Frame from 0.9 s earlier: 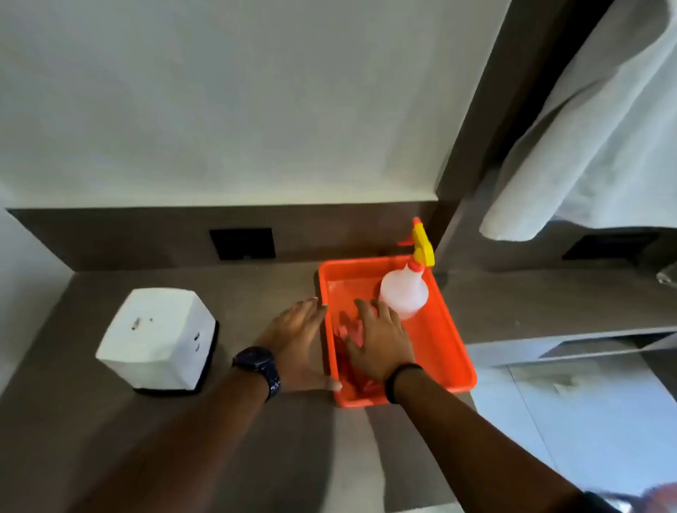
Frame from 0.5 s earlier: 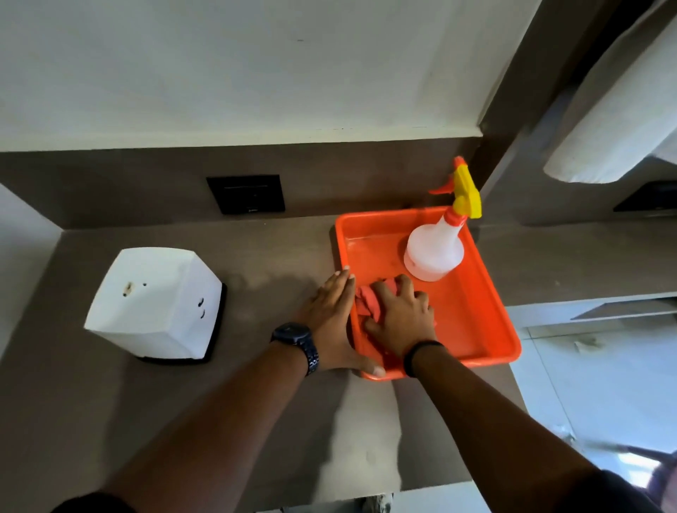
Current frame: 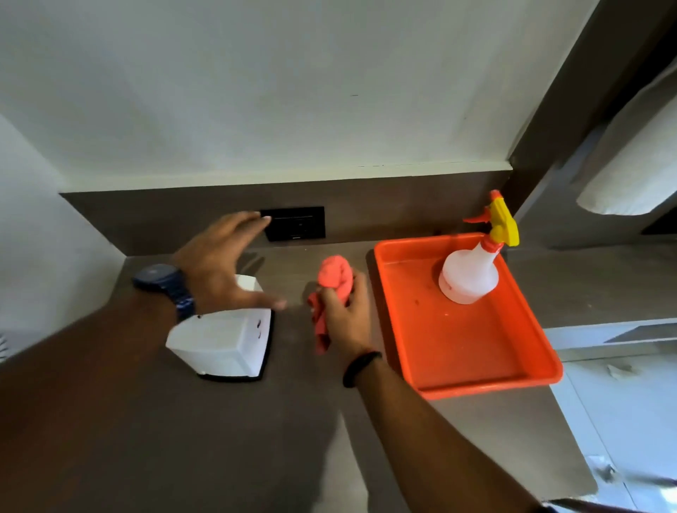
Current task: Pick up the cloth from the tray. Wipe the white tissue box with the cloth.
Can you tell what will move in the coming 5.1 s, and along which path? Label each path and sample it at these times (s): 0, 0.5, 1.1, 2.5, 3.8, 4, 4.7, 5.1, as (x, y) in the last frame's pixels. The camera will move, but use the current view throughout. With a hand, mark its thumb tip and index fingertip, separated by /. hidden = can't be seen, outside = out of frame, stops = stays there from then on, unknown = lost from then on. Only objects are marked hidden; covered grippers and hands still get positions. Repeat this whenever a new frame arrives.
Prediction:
pink-red cloth: (331, 291) (255, 311) (257, 316) (250, 312) (216, 297) (227, 292) (229, 296) (267, 279)
white tissue box: (224, 336) (217, 327) (216, 328) (214, 331) (225, 335) (217, 339) (220, 338) (242, 318)
left hand: (285, 303)/(268, 215) (219, 366)/(228, 262) (220, 367)/(230, 272) (222, 365)/(228, 272) (233, 364)/(183, 258) (233, 358)/(177, 251) (232, 359)/(222, 274) (260, 339)/(208, 281)
right hand: (323, 286)/(328, 279) (262, 292)/(257, 285) (264, 287)/(248, 301) (256, 288)/(246, 300) (199, 271)/(219, 262) (196, 304)/(215, 276) (207, 308)/(220, 287) (267, 259)/(274, 257)

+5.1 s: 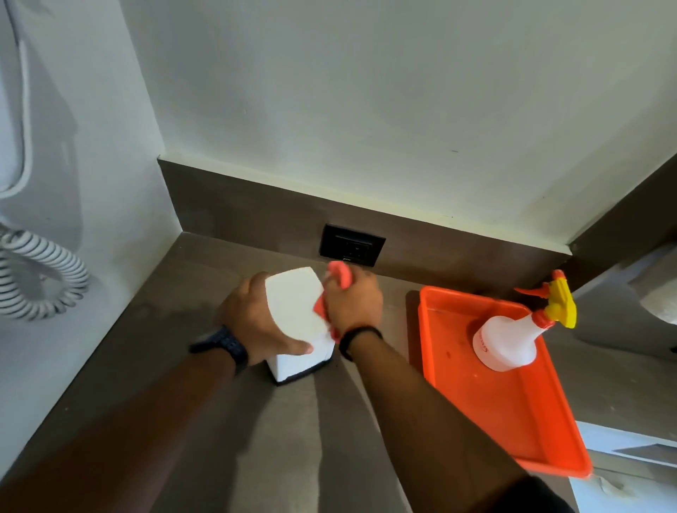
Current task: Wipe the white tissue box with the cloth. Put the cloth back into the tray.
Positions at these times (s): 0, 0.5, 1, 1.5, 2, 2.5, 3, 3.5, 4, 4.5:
pink-red cloth: (332, 292) (379, 314) (357, 342) (319, 313) (311, 334) (310, 337) (313, 334) (314, 327) (316, 324) (410, 322)
white tissue box: (298, 323) (301, 332) (291, 328) (281, 332) (283, 329) (282, 329) (283, 328) (283, 328) (282, 328) (292, 331)
left hand: (310, 348)/(271, 278) (301, 350)/(313, 290) (294, 366)/(309, 259) (286, 363)/(304, 284) (295, 361)/(307, 281) (288, 362)/(305, 278) (284, 363)/(304, 279) (286, 361)/(304, 276) (285, 360)/(304, 280) (372, 363)/(355, 260)
right hand: (333, 274)/(336, 273) (396, 284)/(390, 286) (369, 315)/(361, 317) (321, 286)/(312, 286) (315, 310)/(322, 295) (319, 312)/(311, 312) (327, 301)/(315, 303) (328, 294)/(316, 299) (331, 288)/(317, 295) (431, 287)/(411, 301)

